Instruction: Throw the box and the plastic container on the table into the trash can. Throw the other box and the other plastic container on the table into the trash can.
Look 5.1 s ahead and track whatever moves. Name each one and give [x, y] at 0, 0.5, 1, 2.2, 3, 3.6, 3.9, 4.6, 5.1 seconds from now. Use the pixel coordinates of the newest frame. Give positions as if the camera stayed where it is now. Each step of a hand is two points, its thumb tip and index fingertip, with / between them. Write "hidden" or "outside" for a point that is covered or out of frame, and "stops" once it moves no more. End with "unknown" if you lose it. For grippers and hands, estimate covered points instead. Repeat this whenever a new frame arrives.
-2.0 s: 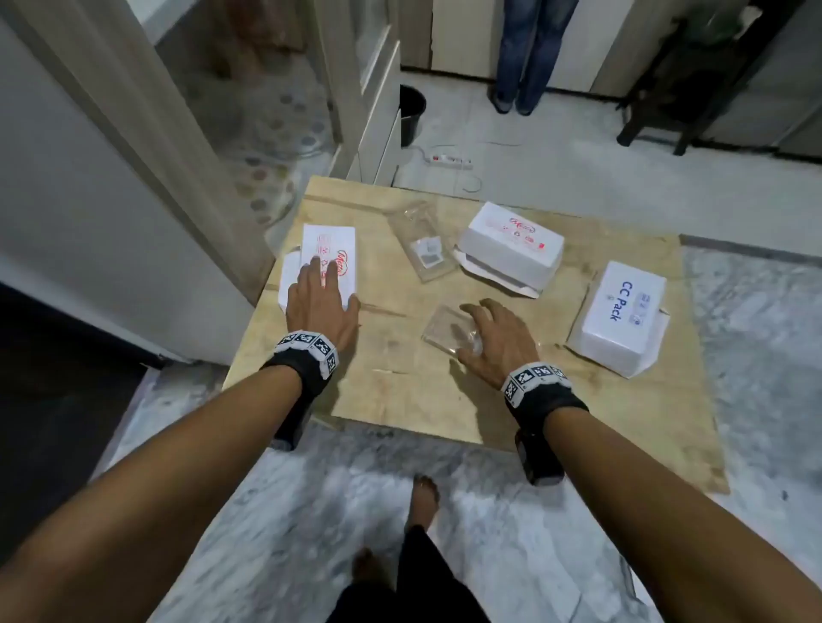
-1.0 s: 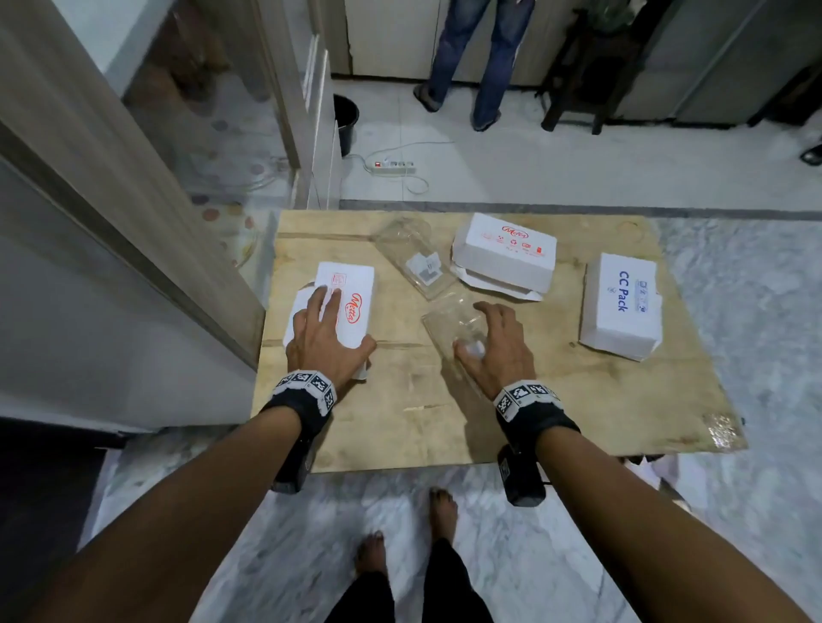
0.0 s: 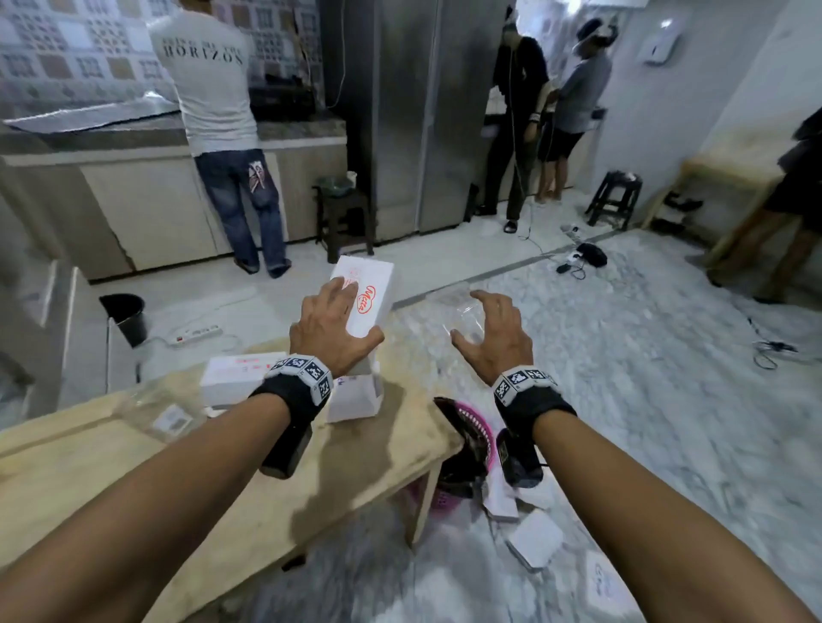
white box with red logo: [361, 295] [489, 318] [463, 390] [480, 381] hidden hidden hidden hidden hidden
clear plastic container: [460, 317] [537, 345] [496, 408] hidden hidden hidden hidden hidden hidden
clear plastic container with label: [161, 412] [161, 412] [161, 412] [161, 412] [161, 412] [138, 398] [151, 399] [188, 392] [335, 285]
white box with red logo: [242, 380] [242, 380] [242, 380] [242, 380] [242, 380] [231, 372] [234, 376] [259, 347] [418, 276]
left hand: [379, 328]/[355, 285] [501, 341]/[479, 314] [481, 394]/[453, 385] [442, 326]/[426, 321] [221, 381]/[200, 380] [170, 381]/[131, 386] [168, 395]/[146, 382] [188, 393]/[170, 370] [340, 296]/[330, 269]
right hand: [455, 333]/[473, 296] [535, 356]/[549, 333] [495, 402]/[503, 402] [456, 330]/[453, 319] [282, 376]/[278, 343] [230, 380]/[228, 348] [236, 382]/[236, 351] [255, 361]/[259, 322] [413, 292]/[429, 256]

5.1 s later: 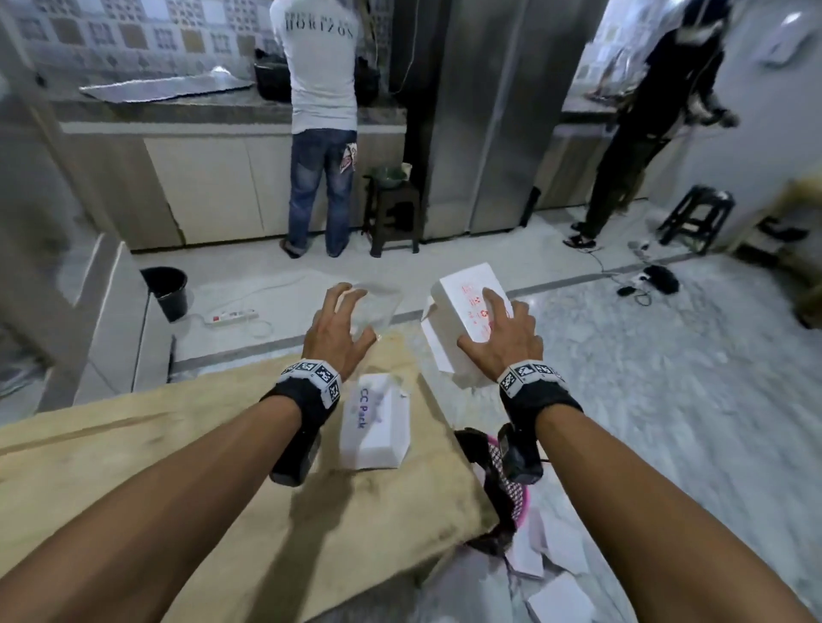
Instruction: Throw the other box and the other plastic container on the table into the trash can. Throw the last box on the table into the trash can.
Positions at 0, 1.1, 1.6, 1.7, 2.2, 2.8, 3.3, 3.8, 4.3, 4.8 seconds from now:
clear plastic container with label: [370, 312] [448, 469] [458, 501] stops
white box with red logo: [470, 312] [478, 471] [466, 482] [466, 482] [466, 482] hidden hidden hidden hidden hidden
white CC Pack box: [375, 420] [375, 420] [375, 420] [375, 420] [375, 420] [375, 424] [375, 430] [380, 433] [427, 380] [514, 380]
left hand: [372, 334]/[365, 298] [475, 458]/[458, 452] [480, 473]/[468, 472] [488, 463]/[477, 462] [513, 377]/[499, 370] [368, 392]/[369, 370] [362, 402]/[358, 374] [367, 407]/[345, 388] [409, 362]/[387, 342] [512, 362]/[493, 343]
right hand: [463, 338]/[489, 294] [491, 464]/[497, 445] [499, 470]/[496, 464] [506, 461]/[503, 457] [536, 388]/[532, 373] [404, 425]/[417, 395] [401, 423]/[411, 400] [401, 413]/[416, 405] [454, 369]/[468, 351] [558, 374]/[560, 356]

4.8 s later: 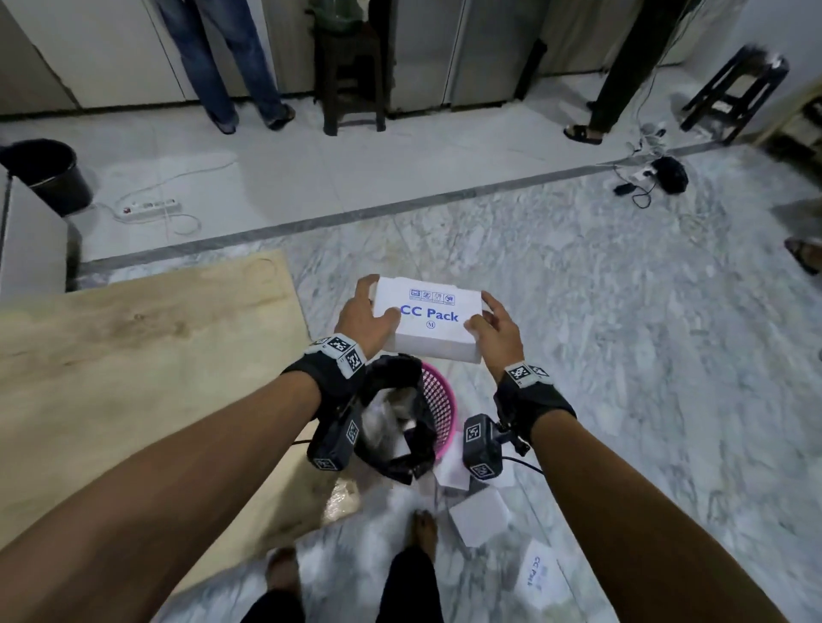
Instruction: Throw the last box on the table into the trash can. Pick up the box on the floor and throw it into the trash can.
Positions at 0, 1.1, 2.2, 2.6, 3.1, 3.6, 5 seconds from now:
white CC Pack box: [428, 317] [405, 400] stops
plain white box: [452, 470] [452, 470] [452, 470] [452, 470] [454, 451] [450, 471] [440, 403]
plain white box: [480, 516] [480, 516] [480, 516] [480, 516] [480, 516] [495, 523] [494, 394]
left hand: [397, 309]/[380, 279] [402, 405]/[393, 397] [514, 482]/[506, 462] [471, 478]/[467, 461] [478, 476]/[458, 454] [462, 499]/[457, 466] [455, 414]/[436, 380]
right hand: [467, 322]/[478, 295] [439, 402]/[437, 392] [552, 519]/[567, 504] [488, 509]/[508, 503] [482, 496]/[508, 489] [473, 516]/[501, 503] [477, 423]/[503, 396]

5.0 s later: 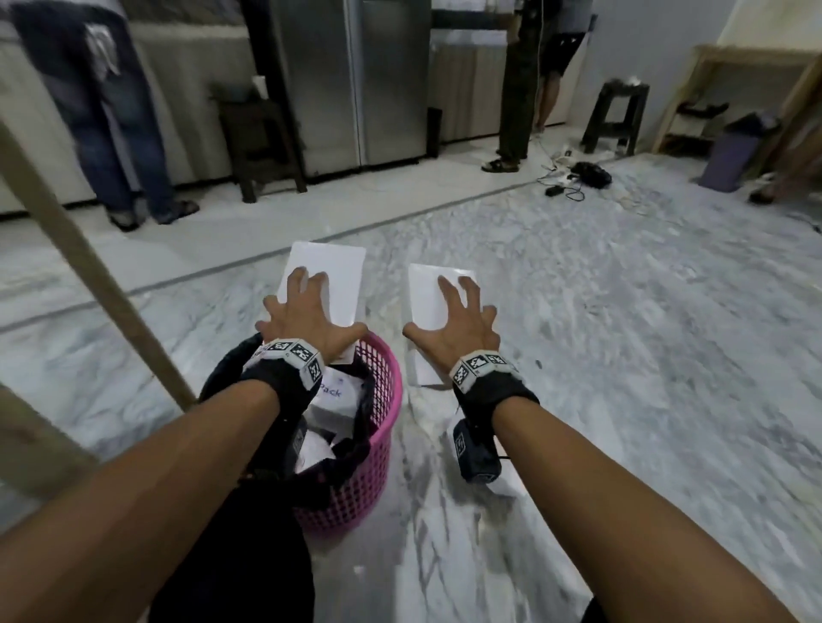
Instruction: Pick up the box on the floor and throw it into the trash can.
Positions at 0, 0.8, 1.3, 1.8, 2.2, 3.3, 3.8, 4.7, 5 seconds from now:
plain white box: [322, 293] [263, 400] [254, 398] stops
plain white box: [441, 315] [338, 394] [322, 389] stops
wide plain white box: [507, 475] [507, 475] [507, 475] [507, 475] [475, 442] [489, 503] [485, 528] [281, 232] [243, 302]
white CC Pack box: outside outside outside outside outside [577, 568] [595, 540] [438, 177] [333, 254]
left hand: [365, 327]/[322, 279] [276, 408]/[263, 391] [425, 379]/[422, 363] [473, 465]/[479, 426] [475, 470]/[502, 447] [517, 548]/[537, 494] [527, 568]/[525, 516] [363, 256]/[326, 236] [299, 295]/[243, 295]
right hand: [406, 329]/[440, 280] [326, 401]/[332, 392] [482, 390]/[484, 366] [583, 613]/[634, 586] outside/[636, 613] [544, 580]/[588, 557] [550, 553]/[599, 529] [401, 262]/[436, 222] [312, 303]/[344, 281]

